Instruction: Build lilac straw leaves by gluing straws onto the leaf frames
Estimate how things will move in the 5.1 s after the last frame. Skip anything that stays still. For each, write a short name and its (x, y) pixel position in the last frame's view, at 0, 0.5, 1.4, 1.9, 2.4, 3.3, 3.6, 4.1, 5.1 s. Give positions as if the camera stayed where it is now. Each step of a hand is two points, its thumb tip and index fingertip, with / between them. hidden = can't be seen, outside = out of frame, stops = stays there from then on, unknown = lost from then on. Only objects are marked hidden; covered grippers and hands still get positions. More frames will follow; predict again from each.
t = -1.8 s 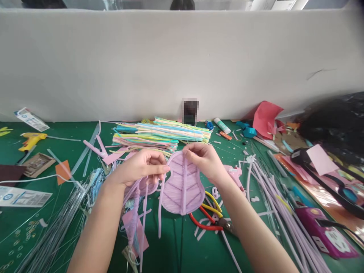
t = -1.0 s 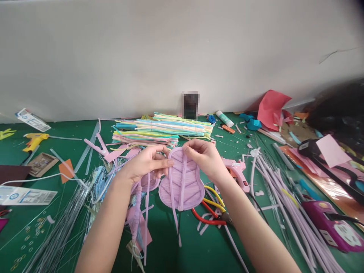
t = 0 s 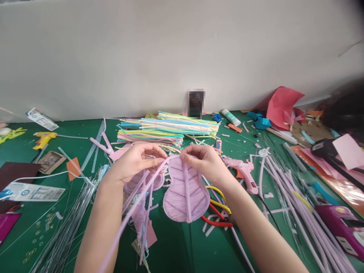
lilac straw leaf with green wire stem: (186, 190) (186, 191) (184, 199) (184, 198) (180, 194) (174, 191) (174, 189) (194, 182) (154, 171)
loose lilac straw: (136, 203) (163, 203) (167, 229) (170, 223) (172, 220) (173, 217) (171, 221) (194, 214) (203, 217)
left hand: (169, 161)/(167, 159) (168, 163)/(173, 163) (165, 181)/(165, 178) (165, 181)/(166, 181) (165, 179)/(165, 178) (163, 182)/(160, 178) (159, 179)/(157, 174) (155, 166)/(161, 162) (148, 181)/(148, 163)
right hand: (181, 158)/(181, 160) (179, 158)/(180, 159) (172, 166)/(173, 168) (173, 165)/(173, 165) (173, 163)/(174, 164) (174, 157)/(172, 156) (182, 181)/(182, 179) (199, 170)/(196, 169) (193, 220)/(189, 224)

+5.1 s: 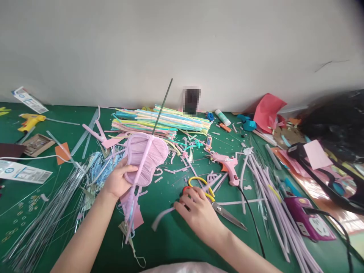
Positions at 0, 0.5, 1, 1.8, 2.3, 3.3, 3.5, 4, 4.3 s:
lilac straw leaf with green wire stem: (145, 159) (151, 162) (148, 167) (151, 166) (152, 165) (152, 166) (150, 165) stops
pink hot glue gun: (226, 163) (227, 164) (232, 157) (196, 185) (196, 185) (197, 185) (199, 184) (200, 183) (201, 182)
left hand: (139, 167)/(140, 151) (149, 165)/(150, 153) (145, 164)/(142, 151) unknown
right hand: (179, 205)/(174, 208) (217, 166)/(230, 165) (224, 164)/(236, 163) (196, 190)/(208, 203) (194, 192)/(206, 205) (196, 190)/(208, 204) (196, 190)/(208, 205) (198, 189)/(210, 204) (198, 187)/(209, 203)

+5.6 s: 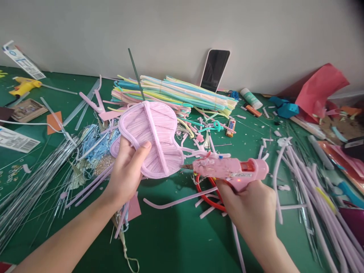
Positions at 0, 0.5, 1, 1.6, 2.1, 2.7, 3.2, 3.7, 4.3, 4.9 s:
lilac straw leaf with green wire stem: (152, 139) (155, 140) (159, 144) (162, 147) (163, 149) (165, 151) (167, 154) (169, 154) (170, 157) (170, 157)
pink hot glue gun: (231, 169) (235, 167) (238, 167) (246, 169) (240, 174) (239, 173) (239, 172) (236, 170) (238, 168) (244, 165)
left hand: (150, 141)/(138, 116) (152, 142)/(140, 118) (154, 146)/(143, 120) (155, 149)/(149, 122) (156, 146)/(152, 121) (156, 150)/(155, 127) (159, 152)/(158, 127) (160, 153)/(158, 126) stops
right hand: (221, 177)/(236, 201) (224, 176)/(242, 200) (226, 176)/(246, 204) (228, 174)/(247, 203) (230, 181)/(250, 207) (231, 181)/(248, 207) (231, 180)/(242, 204) (230, 174)/(235, 196) (230, 174)/(227, 184) (233, 172)/(245, 199)

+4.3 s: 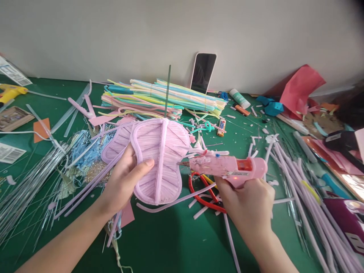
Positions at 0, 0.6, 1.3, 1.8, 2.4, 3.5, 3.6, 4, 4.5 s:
pink hot glue gun: (228, 167) (233, 164) (236, 163) (233, 163) (232, 164) (235, 160) (235, 160) (236, 159) (240, 159)
right hand: (220, 174)/(219, 183) (223, 171)/(235, 198) (226, 171)/(238, 195) (223, 171)/(239, 196) (222, 171)/(234, 194) (228, 170)/(235, 191) (228, 169)/(232, 188) (229, 167)/(226, 176) (230, 167)/(231, 180)

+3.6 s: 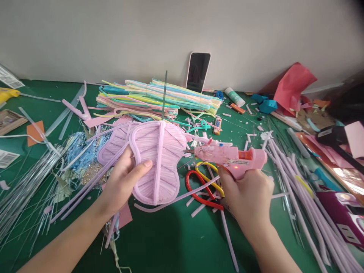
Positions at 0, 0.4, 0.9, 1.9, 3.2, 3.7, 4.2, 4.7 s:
lilac straw leaf with green wire stem: (158, 161) (158, 161) (159, 163) (159, 165) (170, 180) stops
pink hot glue gun: (230, 158) (232, 157) (235, 156) (235, 154) (248, 153) stops
left hand: (151, 158)/(147, 132) (150, 159)/(144, 132) (151, 160)/(146, 133) (155, 158)/(149, 134) (166, 171)/(164, 148) (168, 174)/(166, 150) (169, 174)/(167, 150) (167, 172)/(165, 148)
right hand: (224, 166)/(227, 185) (224, 164)/(222, 174) (225, 164)/(227, 178) (226, 164)/(224, 170) (229, 161)/(232, 160) unknown

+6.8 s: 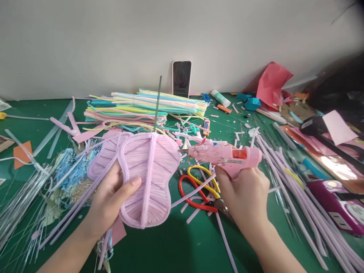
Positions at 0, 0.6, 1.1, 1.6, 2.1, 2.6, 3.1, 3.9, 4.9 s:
lilac straw leaf with green wire stem: (148, 178) (144, 170) (130, 157) (131, 157) (153, 174) (155, 172) (156, 172) (156, 166) (157, 163)
loose lilac straw: (185, 198) (185, 198) (185, 198) (180, 213) (175, 206) (178, 200) (182, 198) (184, 191) (186, 188)
pink hot glue gun: (225, 155) (225, 153) (243, 147) (241, 154) stops
left hand: (144, 170)/(137, 144) (139, 164)/(133, 142) (125, 158)/(124, 143) (121, 156)/(124, 147) (137, 167)/(138, 153) (144, 176)/(147, 154) (145, 189)/(148, 152) (150, 202)/(146, 149) (153, 193)/(153, 155)
right hand: (220, 164)/(217, 169) (211, 164)/(223, 179) (237, 150)/(252, 148) (162, 223)/(158, 231) (177, 199)/(167, 207) (179, 202)/(172, 207) (178, 200)/(173, 206) (180, 194)/(174, 198) (190, 194)/(165, 198)

